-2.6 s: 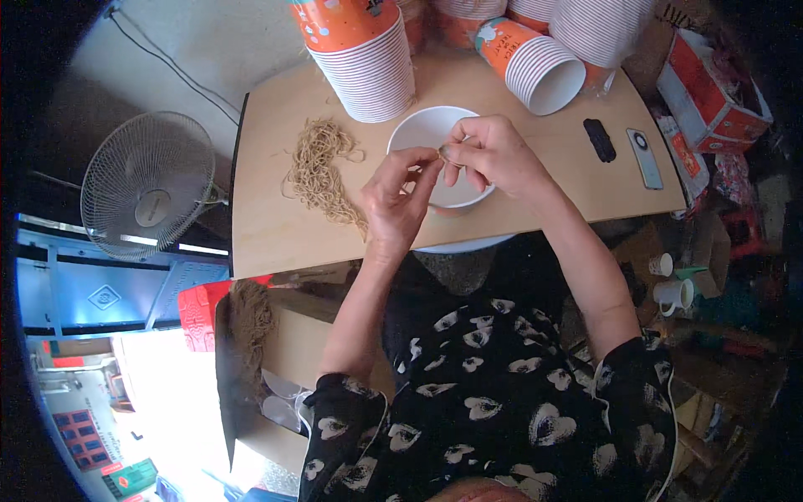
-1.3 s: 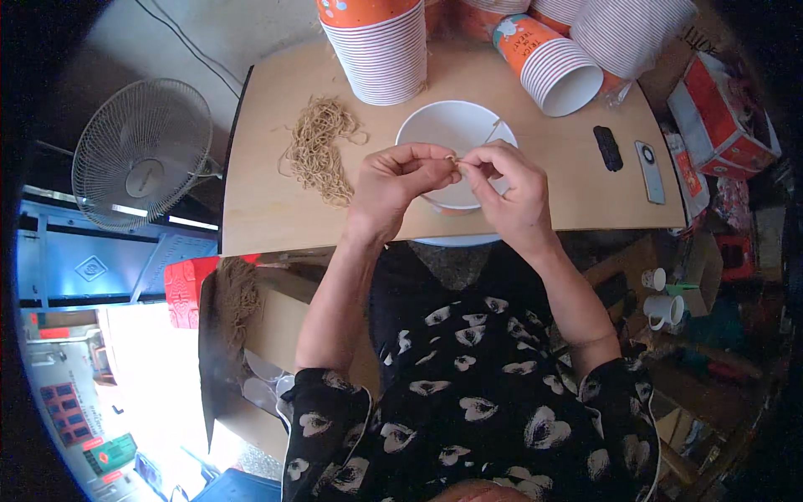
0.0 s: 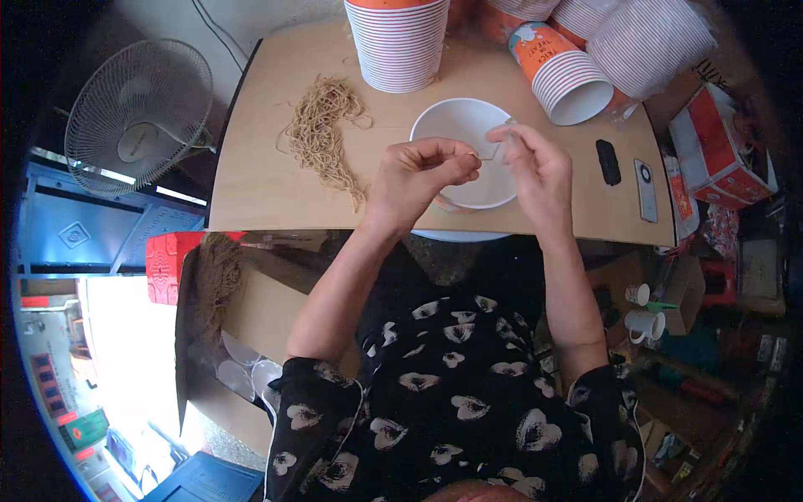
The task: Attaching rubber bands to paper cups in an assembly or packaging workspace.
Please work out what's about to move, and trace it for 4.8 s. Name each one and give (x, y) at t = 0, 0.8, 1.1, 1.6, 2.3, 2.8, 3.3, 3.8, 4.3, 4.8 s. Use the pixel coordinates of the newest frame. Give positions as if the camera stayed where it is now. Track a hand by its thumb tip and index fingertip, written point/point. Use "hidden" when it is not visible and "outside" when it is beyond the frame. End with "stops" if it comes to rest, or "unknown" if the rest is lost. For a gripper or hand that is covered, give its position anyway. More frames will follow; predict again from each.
orange paper bucket: (464, 151) (478, 162) (480, 164) (481, 164) (480, 165) (480, 165) (481, 166) (483, 167) stops
piece of tan twine: (488, 158) (474, 160) (479, 162) (478, 160) (484, 159) (483, 160) (483, 158) (485, 161) (501, 141) (484, 158)
left hand: (469, 160)/(473, 156) (470, 162)/(469, 155) (469, 161)/(467, 158) (473, 164)/(471, 158) (472, 164)/(474, 159) (473, 162)/(472, 158) (474, 162)/(474, 157) (476, 164)/(475, 159) (470, 167)/(473, 140) (469, 168)/(470, 137)
right hand: (502, 139)/(494, 139) (482, 161)/(477, 158) (488, 159)/(482, 158) (487, 156)/(481, 157) (495, 149)/(484, 155) (495, 158)/(488, 162) (492, 157)/(485, 156) (493, 154)/(488, 158) (503, 141)/(497, 143) (492, 160)/(487, 159)

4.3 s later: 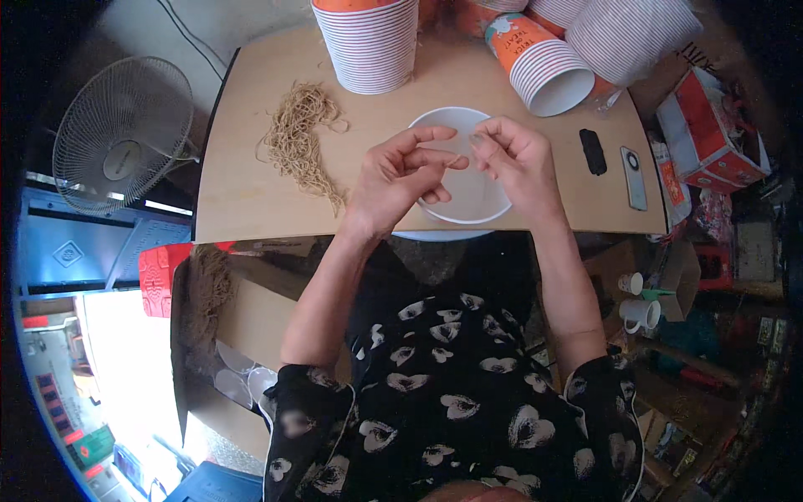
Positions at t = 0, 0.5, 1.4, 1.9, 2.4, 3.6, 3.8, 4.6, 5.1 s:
orange paper bucket: (460, 164) (462, 168) (468, 163) (482, 151) hidden outside stops
piece of tan twine: (474, 138) (457, 156) (519, 142) (533, 109) hidden hidden hidden hidden hidden
left hand: (442, 167)/(446, 138) (442, 168)/(442, 136) (408, 184)/(410, 177) (432, 184)/(457, 169) outside (368, 59)/(370, 63) (467, 70)/(468, 72) (555, 81)/(552, 65) (524, 98)/(519, 89)
right hand: (476, 138)/(470, 140) (464, 158)/(461, 158) (543, 140)/(537, 139) (574, 103)/(560, 95) unknown

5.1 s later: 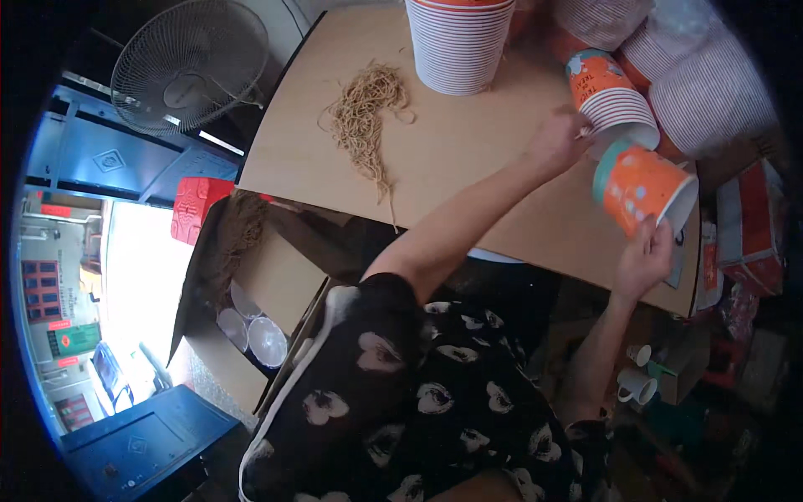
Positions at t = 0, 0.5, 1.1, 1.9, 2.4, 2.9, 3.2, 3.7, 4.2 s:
orange paper bucket: (644, 188) (529, 150) (527, 153) (527, 153) (527, 153) (527, 153) (527, 153) (524, 165) (513, 159)
piece of tan twine: hidden (386, 207) (366, 193) (514, 357) (497, 268) (500, 264) (519, 263) (523, 212) (514, 194)
left hand: (591, 140)/(588, 128) (367, 199)/(362, 196) (359, 200)/(358, 197) (378, 150)/(372, 123) (503, 281)/(501, 262) (494, 264)/(499, 262) (500, 231)/(504, 224) (509, 194)/(511, 182) (507, 197)/(510, 184)
right hand: (645, 211)/(645, 205) (494, 193)/(495, 171) (374, 193)/(364, 183) (536, 366)/(545, 367) (511, 274)/(515, 271) (506, 276)/(513, 272) (530, 275)/(531, 275) (530, 233)/(534, 232) (516, 214)/(522, 212)

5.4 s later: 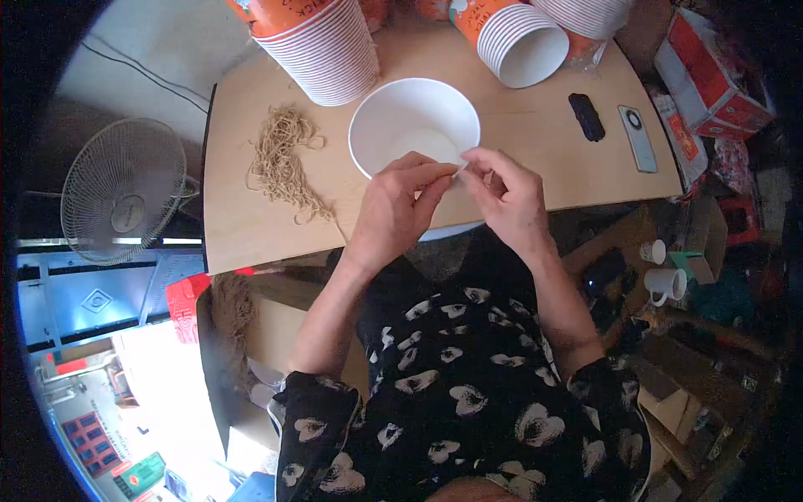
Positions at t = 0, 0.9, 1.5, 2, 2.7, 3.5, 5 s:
orange paper bucket: (414, 134) (377, 131) stops
piece of tan twine: (459, 171) (473, 162) (496, 144) (486, 155) (464, 168) (446, 160) (452, 170)
left hand: (445, 183)/(450, 172) (457, 133)/(463, 128) (479, 142)/(477, 158) (468, 157)/(471, 163) (455, 179)/(456, 161) (425, 169)/(431, 162) (445, 183)/(445, 170)
right hand: (469, 174)/(471, 163) (492, 163)/(490, 156) (522, 133)/(512, 135) (509, 152)/(506, 152) (476, 156)/(470, 158) (463, 179)/(463, 165) (463, 169)/(458, 171)

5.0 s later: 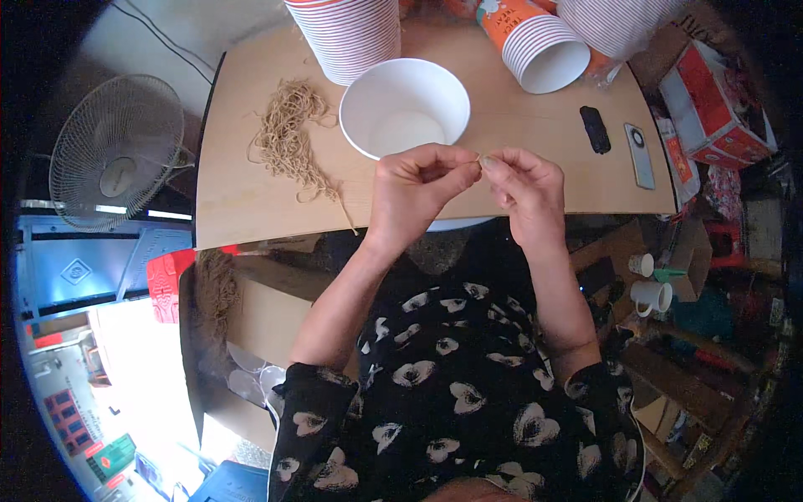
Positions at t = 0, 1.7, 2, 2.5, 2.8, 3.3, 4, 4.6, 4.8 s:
orange paper bucket: (404, 113) (404, 113) (404, 113) (404, 113) (404, 113) (404, 113) (377, 102) (372, 106) (372, 106)
piece of tan twine: (479, 159) (470, 173) (470, 170) (494, 167) (515, 185) (524, 183) (496, 98) (477, 233) (458, 232)
left hand: (472, 171)/(472, 159) (462, 180)/(459, 171) (457, 174)/(461, 152) (482, 177)/(477, 168) (475, 186)/(480, 176) (441, 164)/(436, 148) (460, 150)/(457, 121) (470, 251)/(466, 243) (454, 249)/(452, 241)
right hand: (492, 160)/(484, 162) (479, 168)/(474, 166) (483, 162)/(478, 163) (505, 159)/(502, 161) (541, 190)/(544, 200) (658, 257)/(651, 246) (574, 129)/(568, 136) (480, 207)/(472, 179) (464, 223)/(458, 221)

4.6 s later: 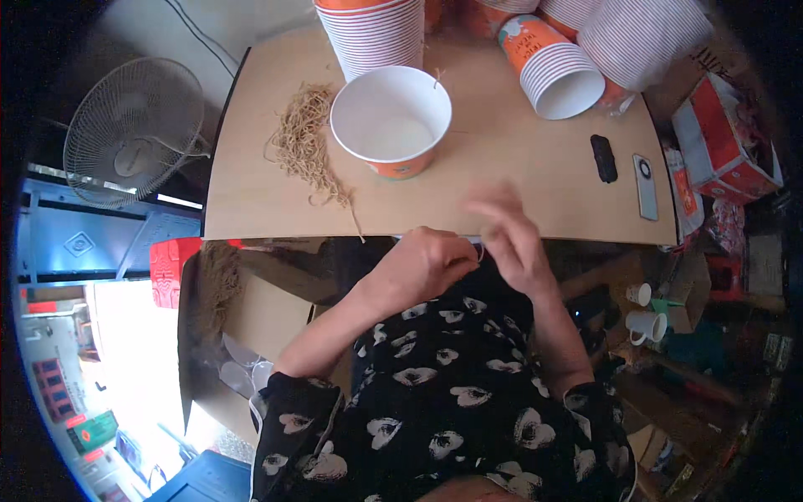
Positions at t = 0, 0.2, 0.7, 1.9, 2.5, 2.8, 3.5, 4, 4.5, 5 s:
orange paper bucket: (391, 120) (391, 120) (391, 120) (384, 143) (385, 144) (388, 144) (404, 145) (413, 155) (428, 173) (433, 181)
piece of tan twine: (481, 252) (462, 250) (471, 239) (433, 119) (435, 111) (424, 108) (412, 203) (415, 174) (410, 161) (421, 183)
left hand: (472, 269)/(469, 261) (457, 266)/(456, 258) (400, 231)/(410, 219) (373, 154)/(370, 143) (383, 163)/(382, 152) (400, 177)/(401, 168) (402, 181)/(405, 178) (407, 171)/(418, 179) (404, 170)/(420, 180) (420, 174)/(433, 186)
right hand: (485, 228)/(481, 201) (469, 242)/(464, 240) (487, 228)/(487, 228) (405, 166)/(412, 162) (409, 166)/(415, 164) (414, 186)/(423, 182) (439, 222)/(428, 215) (451, 155)/(449, 152) (436, 191)/(416, 147) (448, 179)/(450, 170)

